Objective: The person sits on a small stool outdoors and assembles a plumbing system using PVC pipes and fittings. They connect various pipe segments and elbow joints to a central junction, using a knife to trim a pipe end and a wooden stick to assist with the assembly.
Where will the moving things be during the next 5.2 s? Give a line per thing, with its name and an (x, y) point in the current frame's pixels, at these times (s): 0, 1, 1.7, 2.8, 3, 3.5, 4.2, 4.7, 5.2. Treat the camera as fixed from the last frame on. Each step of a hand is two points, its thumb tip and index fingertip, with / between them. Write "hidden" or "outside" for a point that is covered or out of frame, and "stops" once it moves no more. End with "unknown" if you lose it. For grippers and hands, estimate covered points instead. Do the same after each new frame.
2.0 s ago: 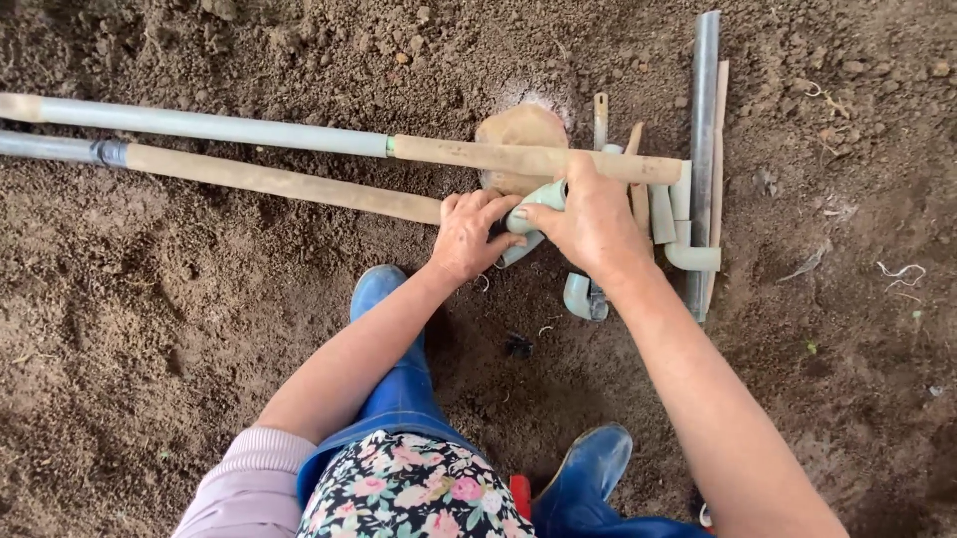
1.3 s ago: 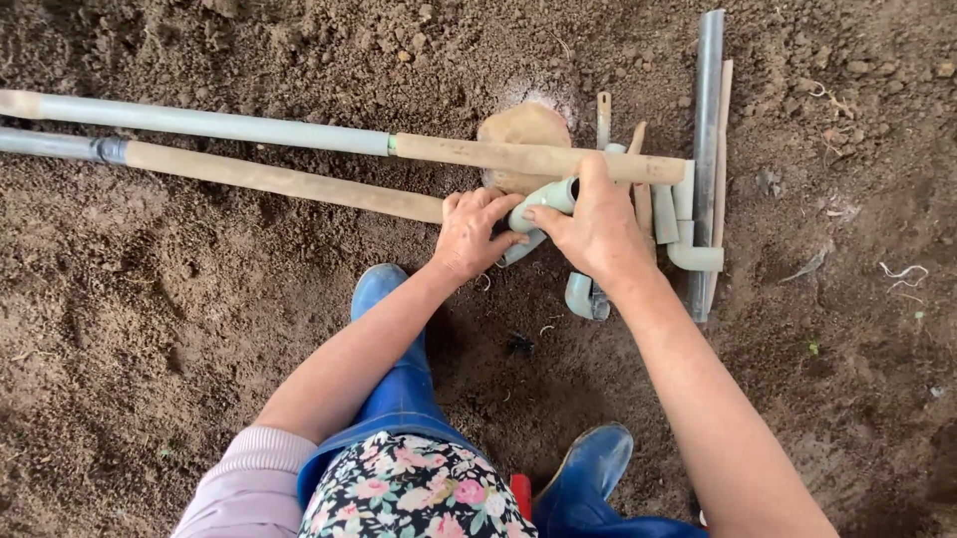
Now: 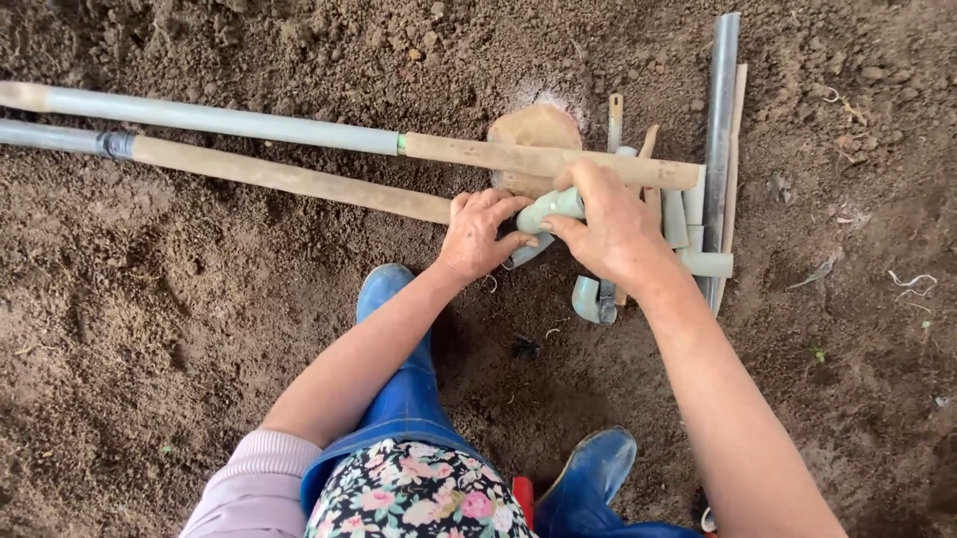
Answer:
pale green PVC reducer fitting: (550, 209) (555, 211) (551, 210) (546, 209) (538, 215) (539, 208) (548, 206) (551, 202) (536, 197)
right hand: (553, 221)/(560, 183) (552, 227)/(580, 193) (561, 227)/(566, 175) (552, 199)/(567, 182) (541, 190)/(561, 185) (548, 220)/(552, 182) (554, 221)/(556, 169) (546, 208)/(575, 176) (515, 201)/(526, 170)

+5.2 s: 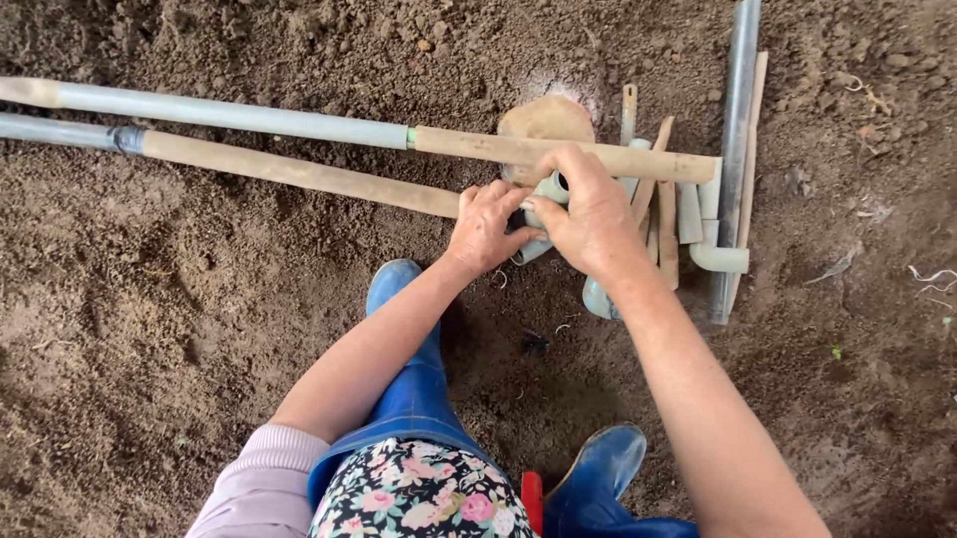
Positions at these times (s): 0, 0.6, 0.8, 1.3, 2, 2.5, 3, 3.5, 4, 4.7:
pale green PVC reducer fitting: (547, 194) (562, 210) (603, 245) outside outside stops
long tan and gray pipe with blue-gray elbow: (271, 167) (269, 178) (253, 203) (221, 284) outside (239, 415) (244, 332) (219, 291) (290, 322) (248, 243)
left hand: (544, 240)/(534, 194) (525, 259)/(529, 199) (515, 263)/(522, 213) (602, 281)/(610, 191) (779, 418)/(764, 281) (723, 336)/(666, 307) (698, 285)/(622, 259) (685, 272)/(620, 253) (652, 291)/(604, 288) (632, 299)/(663, 230)
right hand: (527, 199)/(538, 168) (543, 213)/(567, 183) (588, 226)/(608, 182) (866, 470)/(905, 356) (692, 403)/(753, 280) (760, 500)/(837, 377) (772, 404)/(803, 316) (760, 395)/(764, 318) (776, 346)/(781, 268) (804, 254)/(798, 224)

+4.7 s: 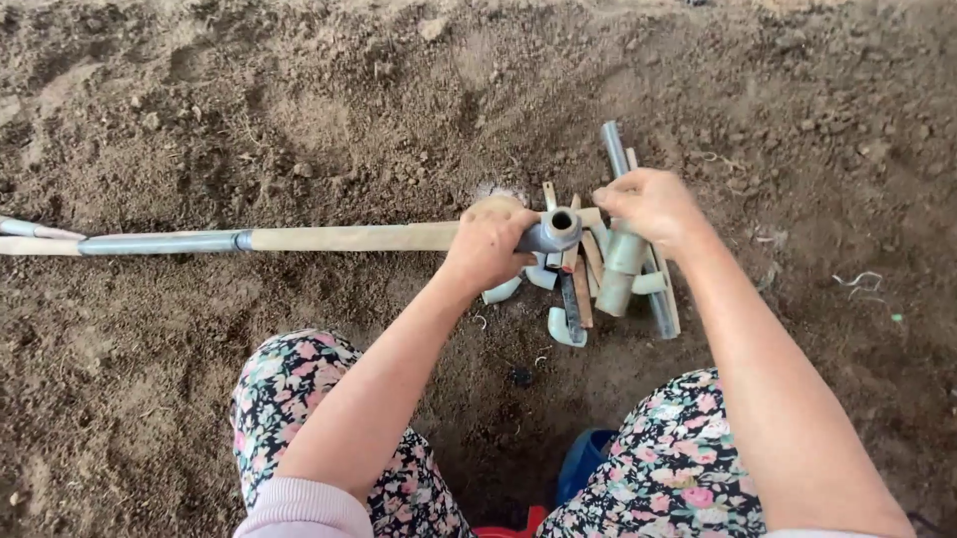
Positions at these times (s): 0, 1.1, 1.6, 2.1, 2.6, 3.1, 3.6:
long tan and gray pipe with blue-gray elbow: (329, 239) (344, 246) (337, 245) (357, 239) (367, 231) (357, 232) (351, 235)
left hand: (539, 262)/(538, 217) (544, 266)/(542, 220) (526, 258)/(514, 232) (505, 252)/(504, 225) (729, 387)/(695, 354) (651, 362)/(645, 339) (498, 255)/(497, 209)
right hand: (596, 197)/(608, 193) (565, 253)/(564, 176) (553, 250)/(547, 216) (545, 240)/(538, 207) (540, 225)/(541, 198) (539, 235)/(540, 203) (541, 238)/(544, 206)

